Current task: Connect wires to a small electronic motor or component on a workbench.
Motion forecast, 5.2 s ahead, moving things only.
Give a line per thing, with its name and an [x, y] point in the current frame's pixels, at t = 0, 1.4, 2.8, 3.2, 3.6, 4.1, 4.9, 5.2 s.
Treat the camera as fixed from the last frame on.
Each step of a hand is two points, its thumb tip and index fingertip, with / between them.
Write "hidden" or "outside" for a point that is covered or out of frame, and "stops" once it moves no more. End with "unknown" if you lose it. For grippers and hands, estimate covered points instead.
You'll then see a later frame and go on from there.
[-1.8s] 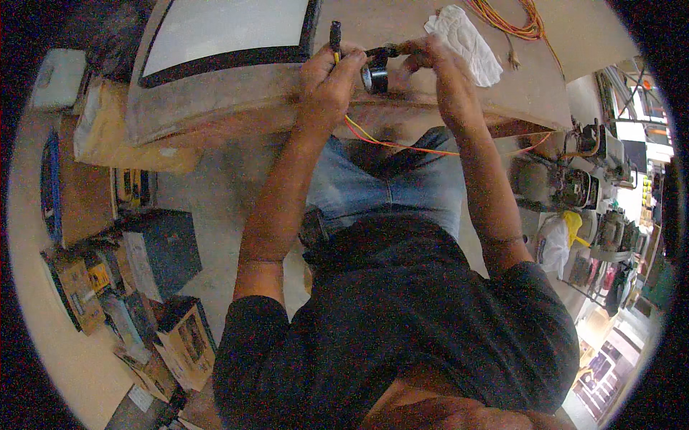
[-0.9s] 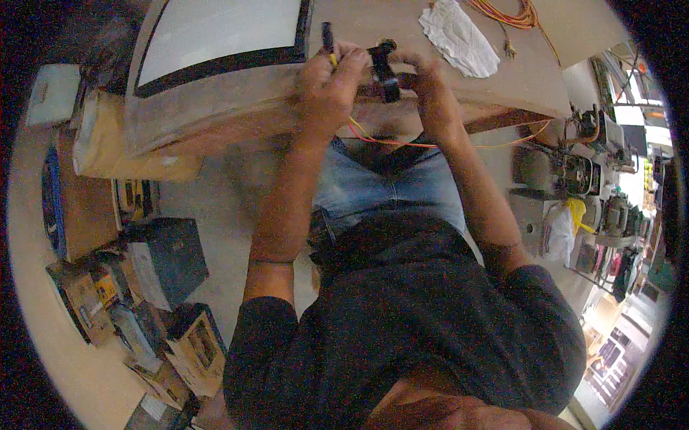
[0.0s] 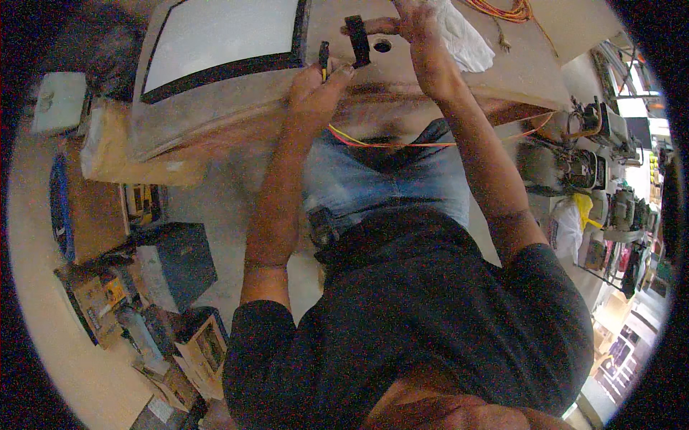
black electrical tape roll: [356, 35] [357, 56] [374, 64] [364, 55] [369, 54] [343, 59] [347, 51] [344, 62]
red and yellow power cord: [357, 144] [366, 143] [368, 129] [378, 118] [376, 119] [343, 93] [370, 131] [361, 138]
left hand: [350, 73]/[343, 78] [357, 72]/[359, 81] [330, 28]/[355, 55] [365, 38]/[363, 51] [365, 41]/[362, 47] [349, 33]/[347, 43] [335, 64]/[336, 69] [335, 52]/[342, 61]
right hand: outside [381, 47]/[367, 41] [402, 74]/[397, 65] [372, 61]/[373, 62] [371, 60]/[365, 52] [351, 76]/[356, 83] [354, 63]/[351, 62] [361, 54]/[353, 49]

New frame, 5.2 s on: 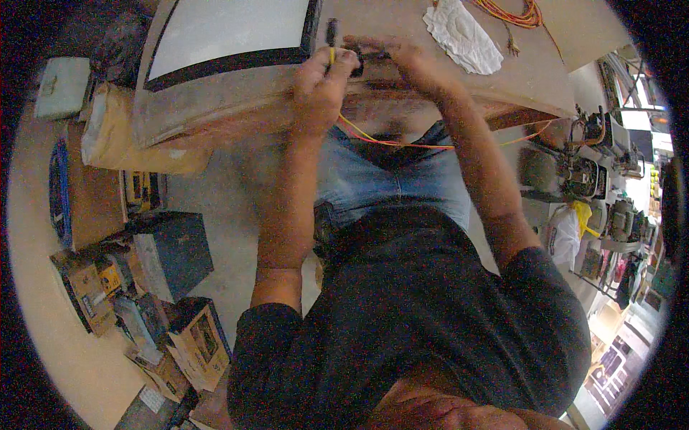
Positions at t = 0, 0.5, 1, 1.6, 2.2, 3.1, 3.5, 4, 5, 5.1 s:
black electrical tape roll: [354, 60] [366, 29] [371, 74] [361, 76] [333, 27] [329, 55] [340, 38] [363, 36] [361, 48] [359, 50]
red and yellow power cord: [367, 138] [373, 148] [376, 126] [367, 136] [351, 140] [459, 150] [461, 154] [358, 119] [333, 120] [325, 126]
left hand: [346, 51]/[352, 59] [361, 56]/[351, 70] [345, 41]/[350, 53] [338, 52]/[341, 60] [338, 58]/[339, 67] [310, 42]/[319, 49] [325, 39]/[321, 33] [351, 33]/[334, 28] [376, 18]/[345, 28] [366, 24]/[341, 28]
right hand: [372, 54]/[364, 48] [395, 9]/outside [392, 64]/[379, 40] [390, 76]/[364, 59] outside [330, 68]/[324, 53] [344, 54]/[338, 40] [362, 42]/[357, 40] [354, 51]/[353, 44] [349, 57]/[344, 46]

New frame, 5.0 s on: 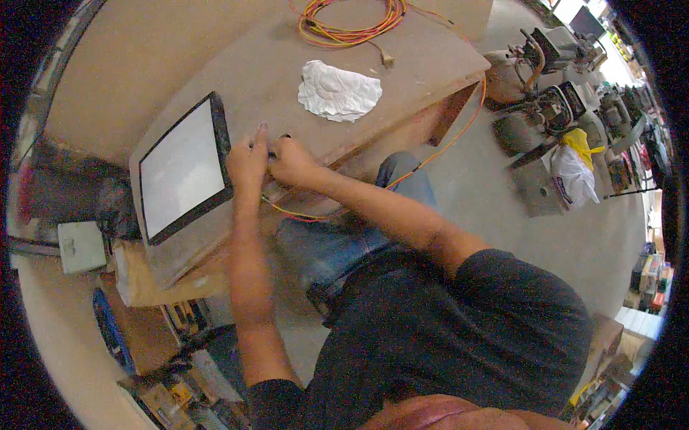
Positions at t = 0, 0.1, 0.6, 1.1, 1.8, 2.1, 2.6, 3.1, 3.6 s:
black electrical tape roll: [272, 155] [270, 158] [267, 128] [265, 94] [277, 100] stops
red and yellow power cord: [296, 214] [294, 222] [321, 218] [328, 198] [332, 198] [348, 182] [361, 187] stops
left hand: [266, 126]/[256, 144] [263, 135]/[255, 145] [269, 113]/[262, 122] [227, 108]/[254, 115] [240, 124]/[232, 117] [271, 135]/[264, 126] [281, 146]/[281, 142] [316, 291]/[311, 291] [354, 291]/[360, 281]
right hand: [269, 161]/[267, 153] [267, 168]/[261, 160] [269, 156]/[267, 155] [266, 101]/[260, 90] [274, 149]/[256, 138] [265, 149]/[274, 141] [270, 154]/[287, 132] [303, 112]/[290, 104] [310, 115]/[313, 116]

